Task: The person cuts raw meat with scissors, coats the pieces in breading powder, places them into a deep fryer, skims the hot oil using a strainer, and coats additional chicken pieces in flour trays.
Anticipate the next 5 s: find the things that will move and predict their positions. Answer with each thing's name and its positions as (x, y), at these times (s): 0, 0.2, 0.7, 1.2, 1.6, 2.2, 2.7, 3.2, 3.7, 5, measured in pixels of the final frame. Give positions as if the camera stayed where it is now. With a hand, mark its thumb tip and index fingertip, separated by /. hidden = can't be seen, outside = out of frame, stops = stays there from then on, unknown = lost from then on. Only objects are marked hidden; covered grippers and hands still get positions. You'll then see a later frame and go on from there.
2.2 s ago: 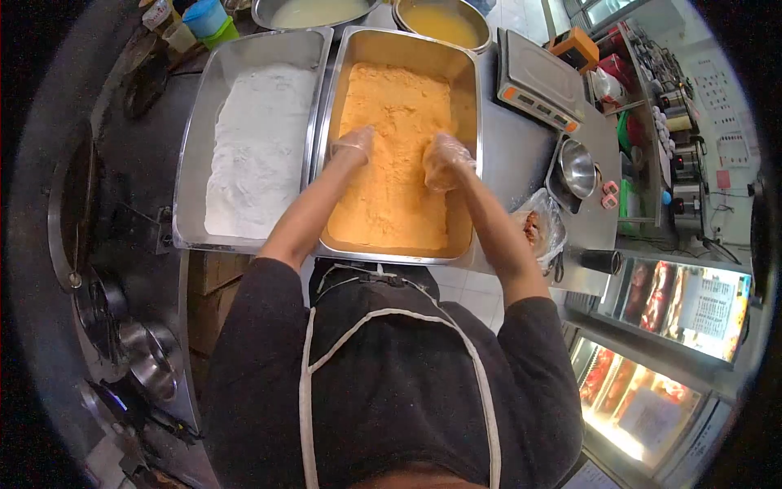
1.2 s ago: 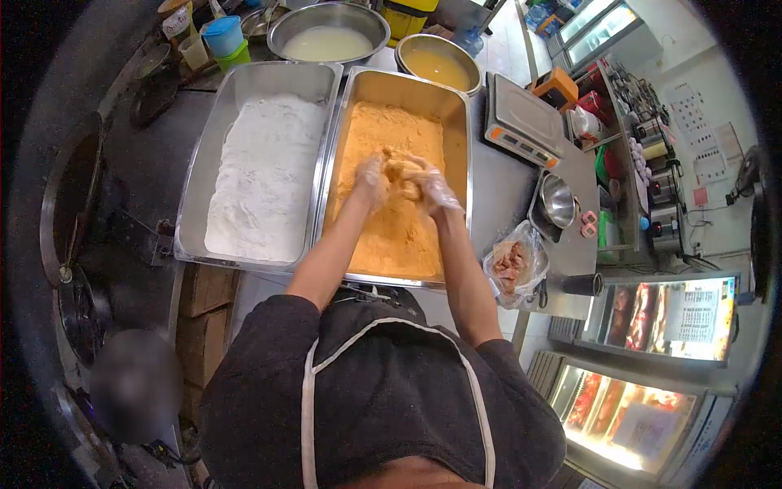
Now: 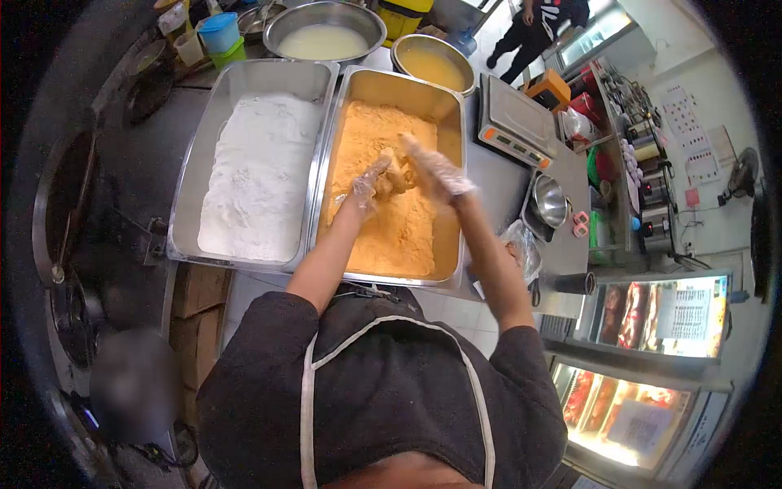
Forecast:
handful of breaded meat pieces: (393, 175) (378, 163) (364, 132) (403, 150) (430, 165) (430, 172) (391, 166) (375, 151) (413, 162) hidden
left hand: (385, 163)/(395, 164) (373, 146)/(384, 142) (356, 123)/(360, 121) (411, 132)/(403, 136) (389, 113)/(394, 118) (399, 141)/(417, 150) (371, 144)/(389, 141) (362, 132)/(378, 130) (403, 137)/(402, 122) (367, 221)/(359, 215)
right hand: (412, 150)/(405, 144) (447, 138)/(432, 141) (394, 147)/(397, 144) (427, 145)/(412, 137) (452, 159)/(438, 146) (449, 159)/(437, 151) (438, 157)/(438, 147) (402, 222)/(404, 221) (436, 160)/(419, 151) (397, 178)/(398, 180)

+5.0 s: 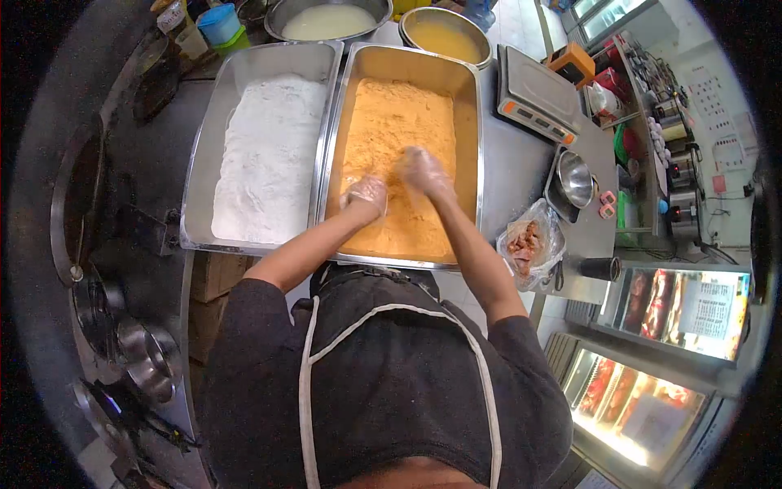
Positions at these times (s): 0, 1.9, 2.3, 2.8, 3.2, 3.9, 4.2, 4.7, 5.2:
handful of breaded meat pieces: hidden (325, 447) (288, 483) outside outside outside hidden hidden hidden
handful of breaded meat pieces: hidden (427, 484) outside outside outside outside hidden hidden hidden
left hand: (379, 200)/(370, 195) outside/(422, 486) outside outside outside outside outside (233, 464)/(229, 461) (253, 411)/(250, 413)
right hand: (407, 156)/(408, 158) (312, 457)/(307, 451) (280, 488)/(281, 486) outside outside outside outside outside (360, 488)/outside

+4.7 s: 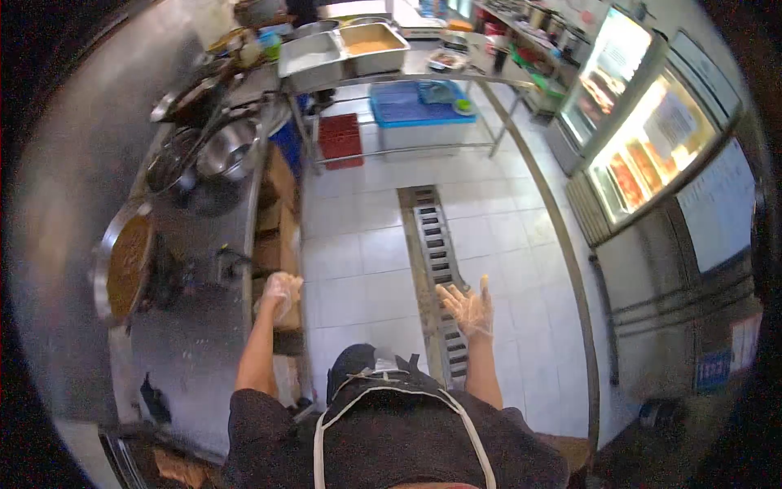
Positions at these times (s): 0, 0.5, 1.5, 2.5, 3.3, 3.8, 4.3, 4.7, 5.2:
glass fridge door with paper list: (607, 71) (607, 71) (607, 71) (607, 71) (621, 71) (614, 46) (609, 31) stops
left hand: (296, 288)/(291, 287) (323, 228)/(320, 231) (525, 73)/(524, 76) (575, 50)/(575, 52) (590, 61)/(592, 60) (591, 33)/(593, 34) (622, 40)/(622, 40) (624, 42)/(624, 43) (617, 30)/(620, 33)
right hand: (483, 287)/(455, 284) (483, 309)/(489, 312) (549, 152)/(548, 156) (586, 81)/(587, 82) (575, 77)/(574, 76) (574, 78)/(573, 79) (569, 86)/(568, 86) (578, 92)/(577, 93) (583, 97)/(581, 97)

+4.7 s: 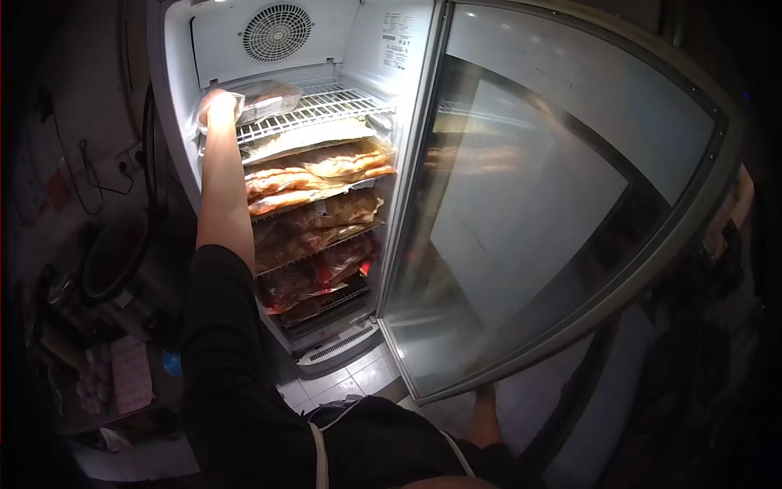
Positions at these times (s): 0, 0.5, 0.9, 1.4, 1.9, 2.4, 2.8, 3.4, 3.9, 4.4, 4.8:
plastic-wrapped metal tray of chicken wings: (259, 103) (295, 71) (301, 305) (273, 352) (341, 337) (515, 307) (563, 318) outside outside stops
left hand: (233, 107)/(228, 108) (241, 93)/(250, 89) (263, 325)/(267, 323) (251, 376)/(246, 370) (328, 330)/(327, 338) (506, 292)/(499, 298) (562, 298)/(556, 298) (652, 409)/(646, 410) (655, 453)/(650, 453) unknown
right hand: (480, 355)/(477, 358) (486, 344)/(484, 348) (458, 366)/(454, 370) (399, 332)/(410, 322) (426, 326)/(422, 329) (549, 344)/(545, 347) (582, 347)/(573, 349) (620, 472)/(612, 476) outside (657, 484)/outside unknown

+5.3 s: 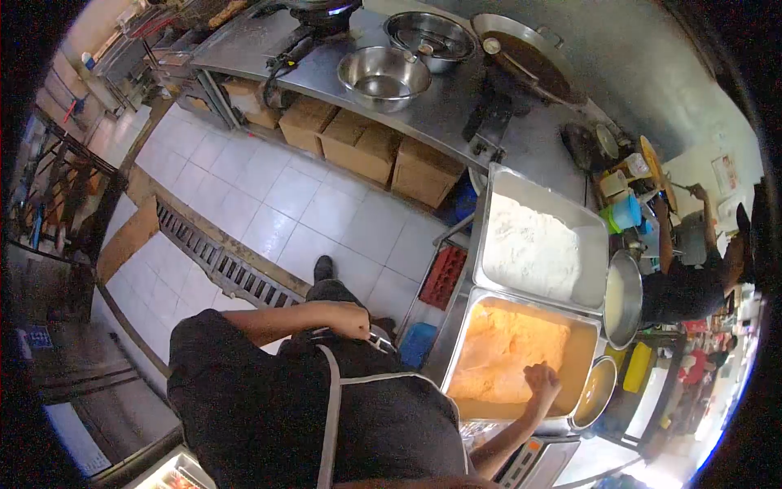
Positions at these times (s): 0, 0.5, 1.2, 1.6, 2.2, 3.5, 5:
round mesh strainer: hidden hidden hidden hidden hidden (419, 15) outside
long-handled metal ladle: hidden (429, 58) (429, 58) (429, 58) (410, 44) (396, 35) (396, 35)
left hand: (368, 339)/(357, 334) (295, 241)/(299, 247) (261, 66)/(267, 70) (263, 64)/(267, 67) (267, 66)/(271, 69) (270, 63)/(270, 66) (221, 87)/(223, 91)
right hand: (545, 361)/(536, 368) (381, 134)/(379, 140) (407, 27)/(415, 28) (397, 51)/(413, 51) (394, 43)/(396, 51) (392, 38)/(392, 38) outside

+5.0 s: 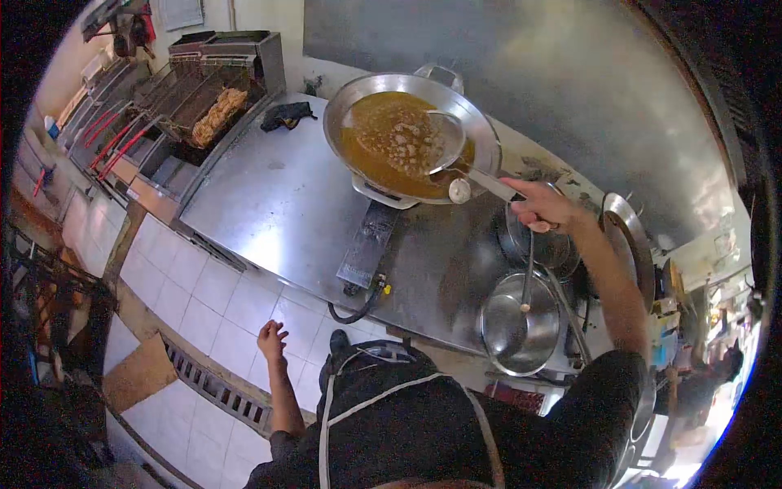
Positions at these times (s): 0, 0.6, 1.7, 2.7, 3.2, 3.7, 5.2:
round mesh strainer: (442, 144) (412, 141) (439, 136) (592, 205) (504, 112) (436, 149) (412, 132)
left hand: (274, 322)/(274, 320) (279, 333)/(279, 333) (282, 333)/(284, 331) (293, 338)/(294, 338) (287, 346)/(289, 345) (280, 383)/(282, 383) (280, 351)/(282, 350)
right hand: (515, 208)/(503, 182) (457, 232)/(452, 204) (455, 237)/(451, 224) (584, 308)/(589, 292) (556, 208)/(557, 179) (523, 193)/(507, 176) (402, 226)/(402, 205)

